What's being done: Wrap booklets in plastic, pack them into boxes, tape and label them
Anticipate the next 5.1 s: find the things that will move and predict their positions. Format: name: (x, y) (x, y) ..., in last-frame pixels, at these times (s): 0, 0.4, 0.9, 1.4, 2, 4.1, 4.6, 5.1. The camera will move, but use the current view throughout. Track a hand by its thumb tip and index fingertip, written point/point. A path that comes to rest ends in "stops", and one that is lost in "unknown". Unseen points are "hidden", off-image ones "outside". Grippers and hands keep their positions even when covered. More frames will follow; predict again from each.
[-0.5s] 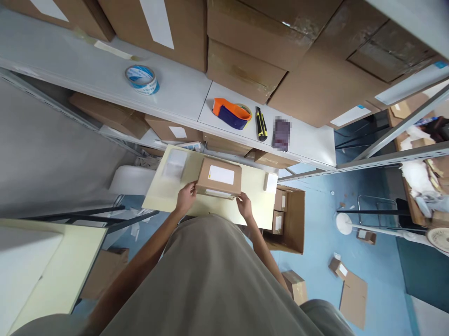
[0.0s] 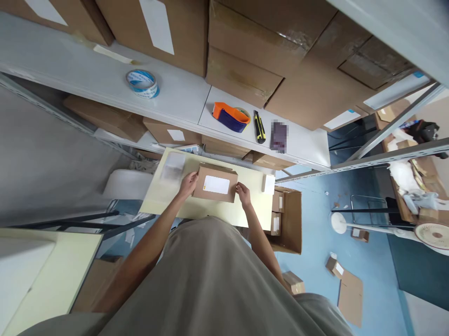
small brown cardboard box: (215, 185) (217, 174) (216, 179) (214, 180) (215, 183) (215, 183) (215, 183) (217, 179)
plastic-wrapped booklet: (173, 167) (173, 167) (173, 167) (173, 167) (175, 163) (215, 184) (216, 180) (216, 180)
left hand: (197, 175)/(199, 173) (191, 176)/(195, 181) (200, 193)/(208, 177) (202, 192)/(204, 179) (181, 170)/(180, 165) (209, 184)/(214, 181) (194, 176)/(192, 166) (206, 191)/(204, 172)
right hand: (239, 185)/(235, 183) (245, 186)/(237, 184) (223, 189)/(234, 179) (224, 191)/(229, 182) (230, 193)/(241, 187) (220, 186)/(219, 185) (245, 186)/(245, 178) (224, 199)/(229, 184)

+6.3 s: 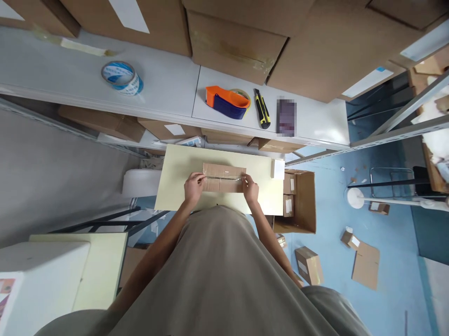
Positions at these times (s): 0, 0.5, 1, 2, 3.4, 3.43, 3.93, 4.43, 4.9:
small brown cardboard box: (224, 178) (222, 180) (222, 180) (222, 180) (217, 180) (217, 180) (214, 183) (219, 184) (222, 185)
orange and blue tape dispenser: (228, 102) (228, 102) (221, 113) (216, 203) (209, 178) (209, 178) (212, 181) (211, 176) (221, 175)
left hand: (204, 178)/(207, 176) (203, 142)/(209, 134) (213, 144)/(211, 133) (205, 191)/(207, 191) (199, 175)/(202, 180) (199, 175)/(202, 180) (203, 190)/(203, 176) unknown
right hand: (244, 179)/(243, 176) (238, 124)/(238, 113) (224, 129)/(229, 119) (215, 215)/(220, 206) (195, 183)/(212, 183) (194, 184)/(211, 184) (194, 188)/(207, 180) (191, 183)/(202, 177) (207, 181)/(220, 176)

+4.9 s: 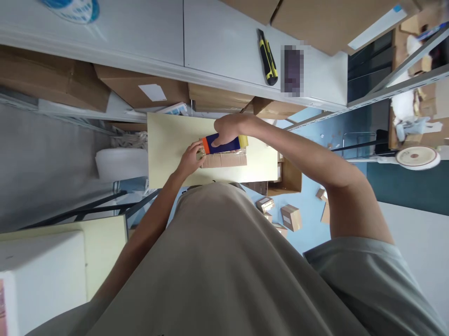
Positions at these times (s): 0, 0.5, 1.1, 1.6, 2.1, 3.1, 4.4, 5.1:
small brown cardboard box: (223, 154) (226, 154) (227, 153) (228, 151) (253, 150) (223, 155) (252, 149) (250, 146)
orange and blue tape dispenser: (223, 143) (269, 145) (263, 150) (255, 151) (254, 74) (225, 47) stops
left hand: (204, 156)/(205, 149) (208, 159)/(207, 152) (210, 160)/(208, 151) (211, 156)/(211, 149) (257, 106)/(263, 83) (217, 154)/(204, 152) (239, 150)/(231, 149) (231, 151)/(228, 144)
right hand: (213, 147)/(226, 142) (266, 145)/(279, 143) (262, 154)/(268, 153) (258, 153)/(260, 153) (266, 98)/(263, 89) (237, 155)/(245, 148) (273, 152)/(267, 148) (272, 159)/(267, 154)

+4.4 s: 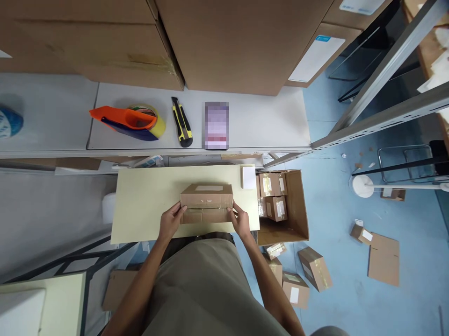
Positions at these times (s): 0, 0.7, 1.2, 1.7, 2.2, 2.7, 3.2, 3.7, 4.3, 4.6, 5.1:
left hand: (186, 208)/(186, 203) (179, 208)/(180, 198) (230, 212)/(234, 201) (232, 209)/(235, 200) (225, 157)/(221, 138) (228, 127)/(219, 109) (246, 196)/(251, 184) (244, 190)/(247, 189) (243, 182)/(245, 172) stops
right hand: (229, 208)/(228, 199) (240, 210)/(236, 202) (242, 173)/(244, 166) (250, 170)/(247, 170) (245, 190)/(243, 182) (247, 188)/(243, 183) (251, 187)/(244, 185) (250, 183)/(247, 185) (255, 157)/(254, 158) stops

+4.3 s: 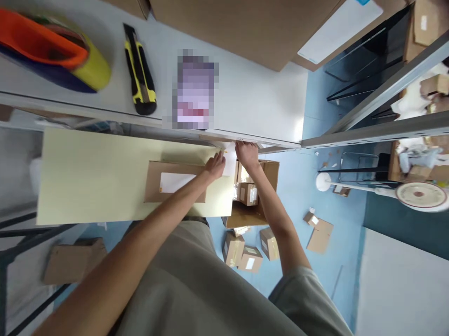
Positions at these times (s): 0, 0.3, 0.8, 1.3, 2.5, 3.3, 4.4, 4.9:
white adhesive label: (230, 159) (229, 159) (230, 159) (231, 160) (157, 203) (110, 206) (96, 214) (136, 212)
left hand: (222, 170)/(225, 159) (222, 168)/(225, 159) (225, 168)/(227, 160) (227, 173)/(227, 160) (86, 245)/(100, 242) (5, 253)/(16, 253) (30, 248)/(43, 247) unknown
right hand: (239, 145)/(238, 145) (239, 144)/(236, 145) (239, 145)/(236, 144) (245, 146)/(242, 147) (148, 213)/(163, 210) (70, 213)/(103, 211) (43, 243)/(43, 245) (78, 236)/(100, 220)

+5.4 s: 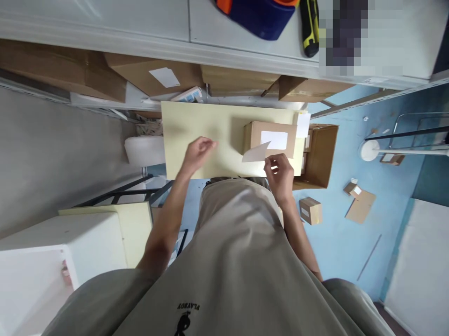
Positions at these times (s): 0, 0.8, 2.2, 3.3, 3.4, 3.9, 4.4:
white adhesive label: (256, 152) (282, 152) (272, 139) (276, 140) (277, 139) (276, 139) (275, 146)
left hand: (220, 141)/(212, 146) (277, 159)/(264, 162) (260, 140)/(260, 143) (273, 141)/(270, 137) (281, 147)/(279, 137) (278, 151)/(271, 137) (263, 160)/(244, 148)
right hand: (267, 159)/(265, 162) (303, 149)/(298, 151) (285, 141)/(284, 145) (270, 151)/(266, 138) (271, 151)/(269, 137) (278, 154)/(276, 142) (287, 164)/(292, 152)

